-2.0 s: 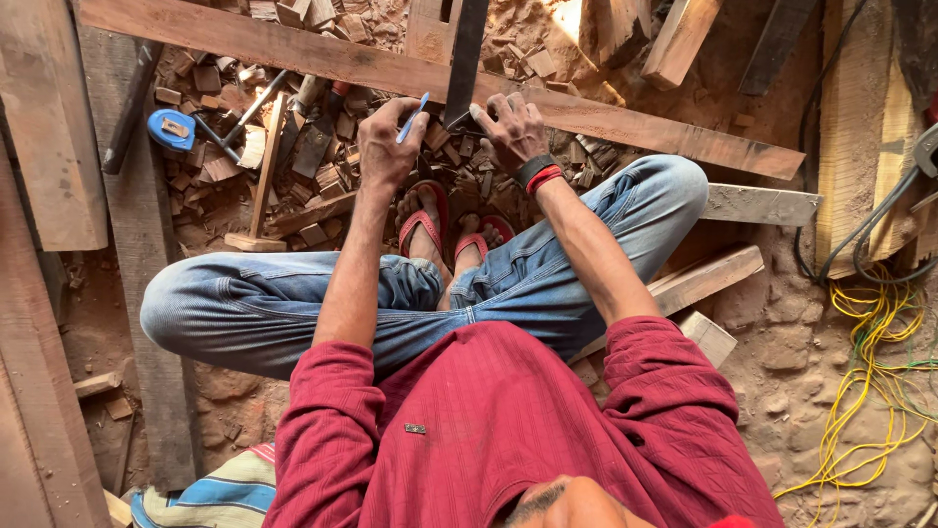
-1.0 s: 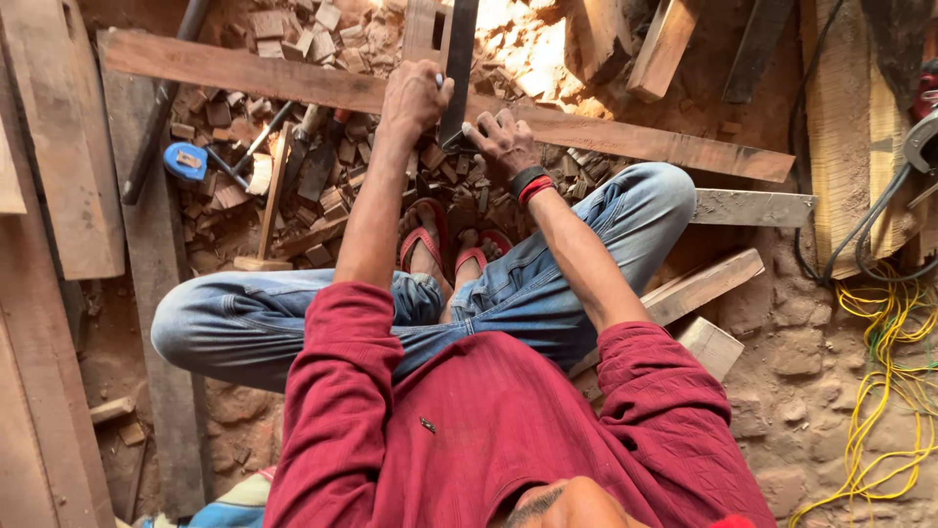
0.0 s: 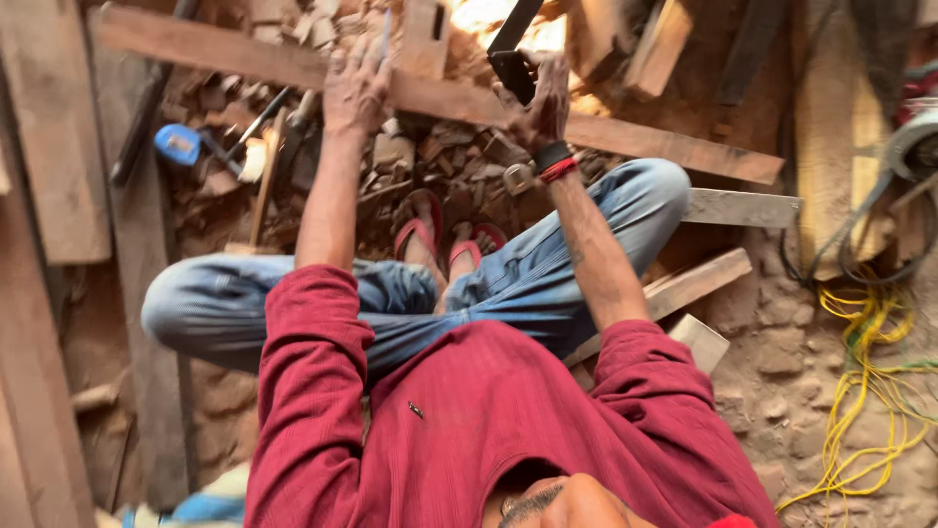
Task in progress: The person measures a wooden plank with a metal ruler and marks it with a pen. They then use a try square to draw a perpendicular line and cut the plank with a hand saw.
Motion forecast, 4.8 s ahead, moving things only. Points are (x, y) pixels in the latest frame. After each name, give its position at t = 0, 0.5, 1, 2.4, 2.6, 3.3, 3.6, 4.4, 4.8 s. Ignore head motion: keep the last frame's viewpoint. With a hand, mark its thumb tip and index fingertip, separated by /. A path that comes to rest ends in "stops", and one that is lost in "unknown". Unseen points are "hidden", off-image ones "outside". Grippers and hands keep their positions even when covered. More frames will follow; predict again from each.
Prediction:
long reddish wooden plank: (440, 98) (440, 78) (434, 106) (434, 106) (428, 103) (428, 102) (433, 105) (449, 109) (468, 116)
black metal try square: (513, 32) (580, 32) (509, 25) (449, 137) (451, 135) (453, 134) (451, 135) (336, 164) (306, 210)
blue pen: (385, 37) (387, 42) (273, 78) (391, 128) (433, 106) (442, 91) (430, 162) (308, 140) (281, 207)
left hand: (385, 83)/(389, 48) (397, 81)/(395, 50) (327, 86)/(330, 91) (400, 136)/(399, 125) (435, 109)/(434, 98) (442, 114)/(442, 103) (434, 171)/(427, 169) (331, 188)/(330, 162) (306, 239)/(298, 220)
right hand: (497, 80)/(539, 44) (562, 59)/(592, 31) (620, 17)/(612, 6) (470, 93)/(479, 62) (466, 92)/(476, 61) (467, 93)/(476, 61) (466, 91)/(476, 59) (443, 132)/(449, 83) (507, 124)/(495, 101)

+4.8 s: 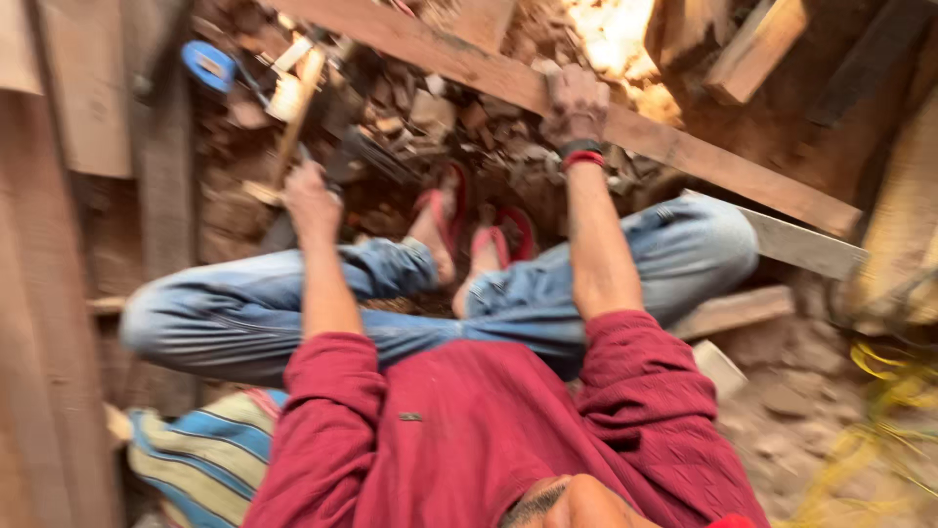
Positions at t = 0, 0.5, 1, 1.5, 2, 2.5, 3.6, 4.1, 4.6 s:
long reddish wooden plank: (520, 85) (519, 73) (529, 77) (521, 77) (504, 75) (482, 12) outside (508, 1) outside
short wooden block with mortise slot: (484, 22) (484, 22) (484, 22) (484, 22) (484, 22) outside (538, 17) stops
left hand: (328, 187)/(323, 166) (382, 155)/(370, 137) (411, 130)/(400, 103) (386, 101)/(375, 69) (426, 98)/(417, 77) (509, 74)/(447, 23) outside outside unknown
right hand: (561, 99)/(554, 71) (564, 88)/(554, 55) (559, 86)/(548, 44) (548, 85)/(539, 36) (550, 92)/(547, 44) (559, 31)/(544, 1) (572, 58)/(579, 4) (572, 62)/(573, 17) (567, 51)/outside

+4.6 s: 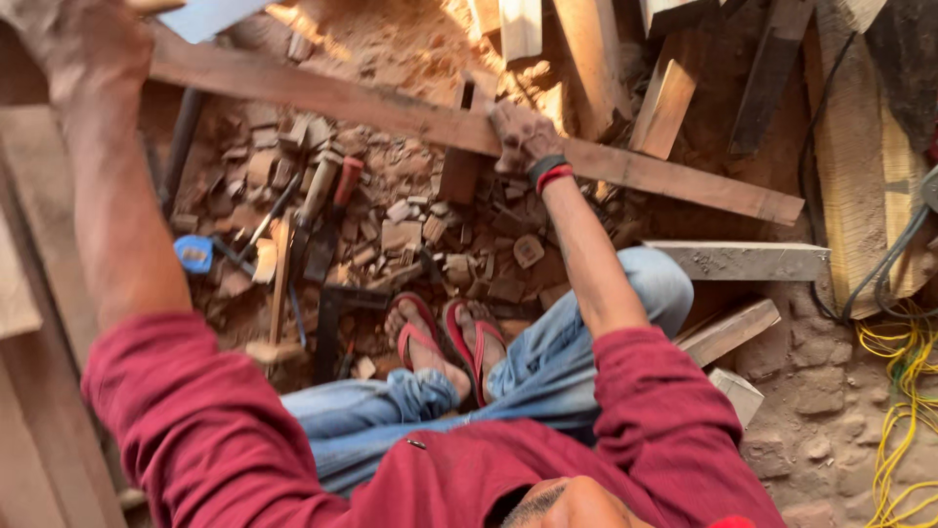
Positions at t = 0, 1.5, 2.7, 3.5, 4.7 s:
long reddish wooden plank: (440, 125) (455, 147) (453, 139) (461, 143) (458, 127)
hand saw with wooden handle: hidden (450, 181) (444, 229) (423, 165) (436, 214)
right hand: (502, 151)/(491, 112) (504, 133)/(456, 115) (487, 116)/(463, 104) (494, 152)/(460, 111) (484, 152)/(486, 88)

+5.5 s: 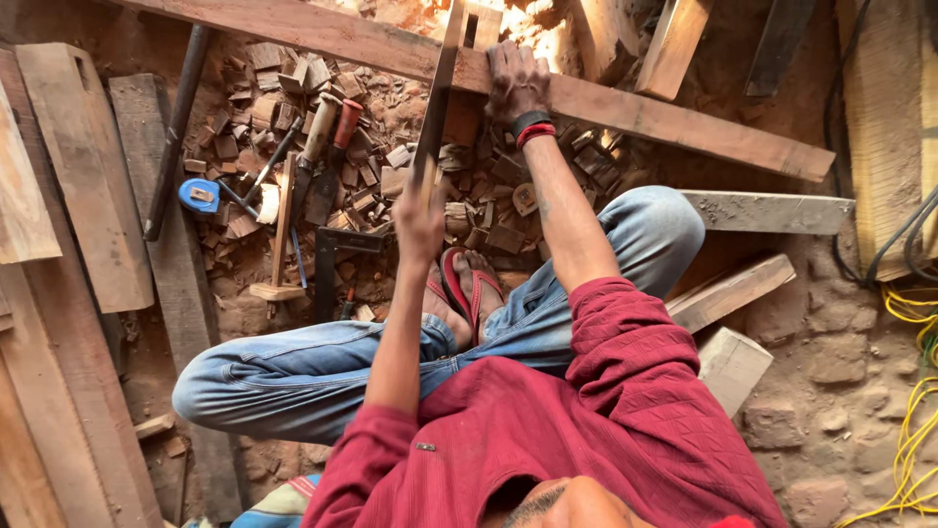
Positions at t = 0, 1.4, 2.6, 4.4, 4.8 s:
long reddish wooden plank: (462, 69) (458, 66) (464, 58) (681, 161) (681, 161)
hand saw with wooden handle: (435, 110) (441, 125) (449, 82) (286, 208) (272, 214)
left hand: (441, 185)/(423, 159) (447, 221)/(431, 183) (459, 153)/(438, 113) (333, 283)/(291, 257) (314, 266)/(270, 234)
right hand: (502, 81)/(492, 47) (501, 78)/(497, 45) (498, 61)/(494, 40) (730, 217)/(804, 177) (559, 351)/(567, 343)

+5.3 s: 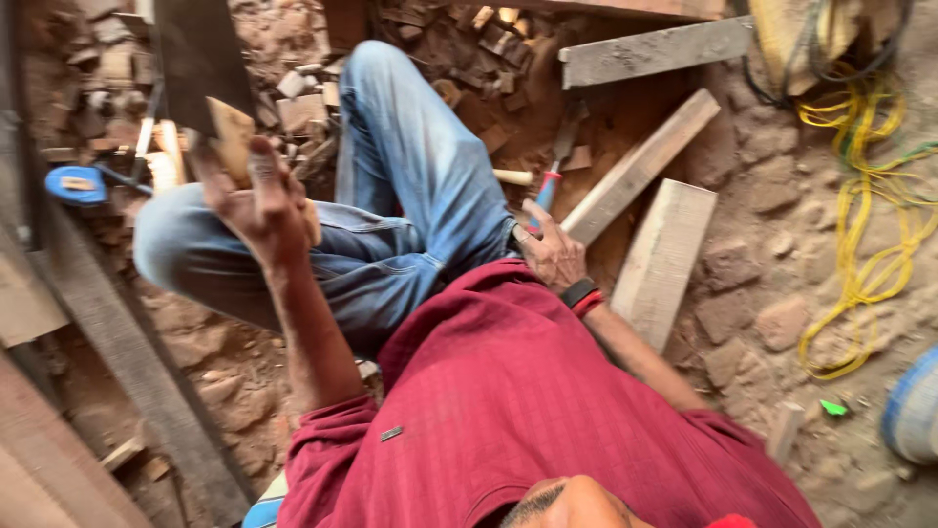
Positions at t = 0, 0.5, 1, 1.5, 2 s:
hand saw with wooden handle: (202, 62) (231, 74) (203, 76) (200, 90) (168, 81)
black smartphone: hidden hidden hidden (539, 261) (591, 226)
left hand: (257, 139)/(223, 125) (285, 127)/(238, 100) (259, 126)/(208, 104) (253, 137)/(195, 115) (232, 158)/(184, 140)
right hand: (521, 249)/(518, 234) (513, 228)/(513, 214) (550, 253)/(549, 246) (553, 272)/(537, 245) (643, 250)/(577, 232)

